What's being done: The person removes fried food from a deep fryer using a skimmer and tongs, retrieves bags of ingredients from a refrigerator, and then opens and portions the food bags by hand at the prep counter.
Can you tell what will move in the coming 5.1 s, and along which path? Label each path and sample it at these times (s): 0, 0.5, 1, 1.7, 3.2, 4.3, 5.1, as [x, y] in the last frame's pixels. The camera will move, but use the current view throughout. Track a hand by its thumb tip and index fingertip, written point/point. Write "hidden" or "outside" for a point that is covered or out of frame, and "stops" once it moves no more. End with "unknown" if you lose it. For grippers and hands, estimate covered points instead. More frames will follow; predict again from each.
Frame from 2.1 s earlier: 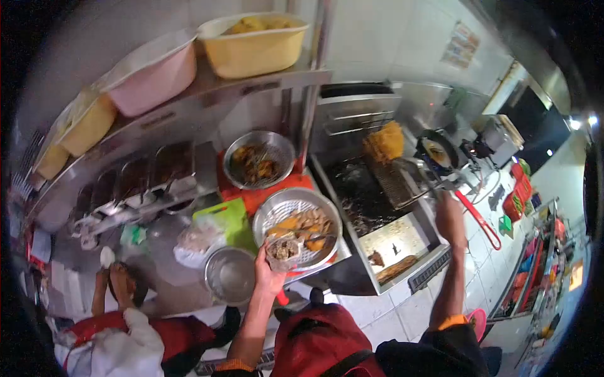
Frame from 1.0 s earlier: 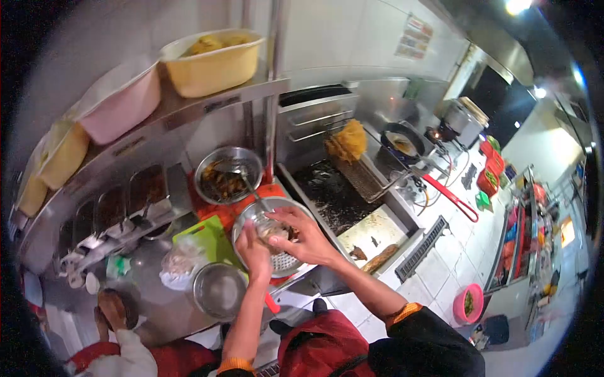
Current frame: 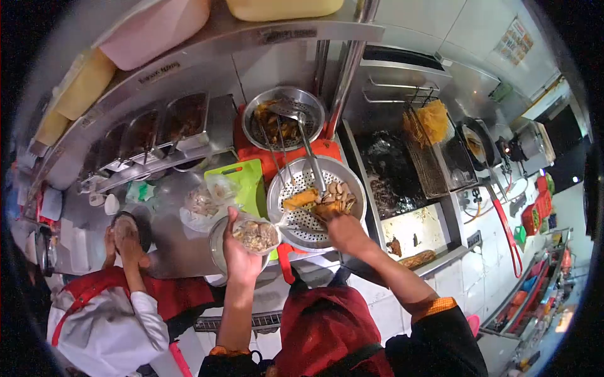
small clear plastic bag of meat pieces: [256, 236] [246, 246] [245, 249] [286, 259] [243, 234] hidden [257, 234]
metal tongs: [319, 216] [355, 218] [349, 218] [348, 217] [324, 169] [347, 203] [315, 230]
fried chicken piece: [327, 209] [327, 209] [327, 209] [324, 204] [302, 103] stops
left hand: [226, 214]/[242, 210] [222, 219]/[233, 221] [223, 221]/[232, 228] [280, 232]/[290, 236] [226, 232]/[238, 222] unknown
right hand: [332, 228]/[331, 215] [364, 231]/[367, 239] [361, 233]/[359, 233] [363, 234]/[362, 221] [328, 173]/[322, 154] [357, 218]/[354, 208] [332, 223]/[331, 214]

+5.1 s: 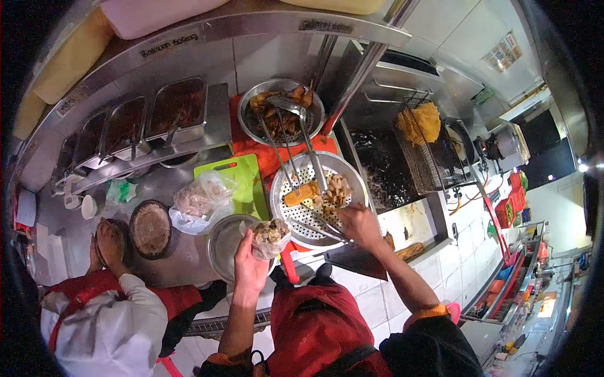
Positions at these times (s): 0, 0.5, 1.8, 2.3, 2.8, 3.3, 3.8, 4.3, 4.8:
small clear plastic bag of meat pieces: [270, 237] [264, 241] [363, 208] [472, 153] [465, 150] [456, 153] [462, 146] [466, 147] [475, 145]
left hand: [247, 232]/[259, 222] [242, 237]/[256, 228] [353, 188]/[362, 185] [477, 145]/[472, 147] [466, 137]/[461, 138] [461, 140]/[454, 142] [462, 156]/[460, 145] [466, 149]/[463, 141] [472, 151]/[470, 144]
right hand: [339, 220]/[338, 211] [337, 192]/[340, 189] [376, 224]/[378, 190] [482, 153]/[477, 144] [473, 160]/[476, 154] [467, 137]/[467, 137] [470, 137]/[470, 138] [478, 145]/[478, 141] [487, 137]/[484, 142]

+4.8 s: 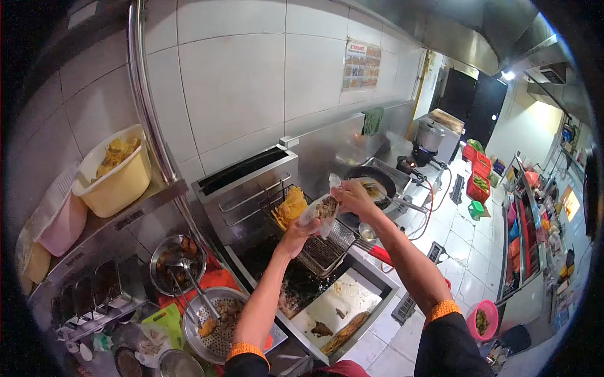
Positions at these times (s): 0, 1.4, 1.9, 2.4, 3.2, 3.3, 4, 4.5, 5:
small clear plastic bag of meat pieces: [324, 210] [310, 215] [220, 292] [205, 324] [202, 317] [202, 317] [212, 321] [217, 320] [308, 219]
left hand: [317, 221]/[320, 211] [292, 206]/[305, 205] [232, 294]/[221, 283] [201, 322]/[198, 319] [194, 314]/[188, 306] [195, 316]/[186, 307] [197, 322]/[198, 318] [196, 315]/[201, 309] [291, 207]/[297, 208]
right hand: [334, 191]/[337, 196] [321, 201]/[320, 206] [227, 276]/[232, 275] [198, 309]/[201, 308] [205, 316]/[208, 312] [207, 314]/[211, 311] [223, 314]/[219, 314] [230, 313]/[227, 312] [320, 215]/[320, 208]

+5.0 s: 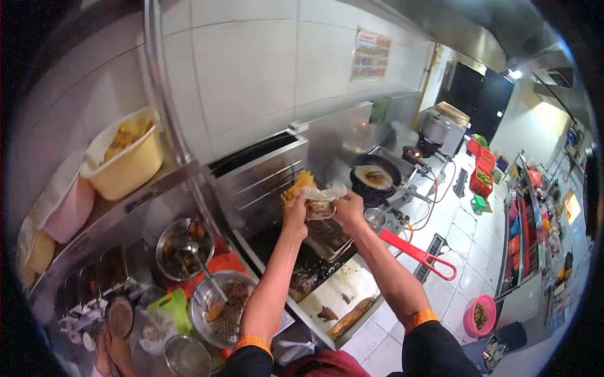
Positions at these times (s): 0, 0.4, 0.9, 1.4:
small clear plastic bag of meat pieces: [320, 203] [330, 198] [331, 202] [335, 213]
left hand: [304, 189]/[309, 191] [321, 189]/[326, 188] [325, 196]/[323, 188] [332, 203]/[332, 198]
right hand: [332, 199]/[332, 192] [342, 195]/[343, 187] [338, 199]/[337, 198] [343, 206]/[346, 203]

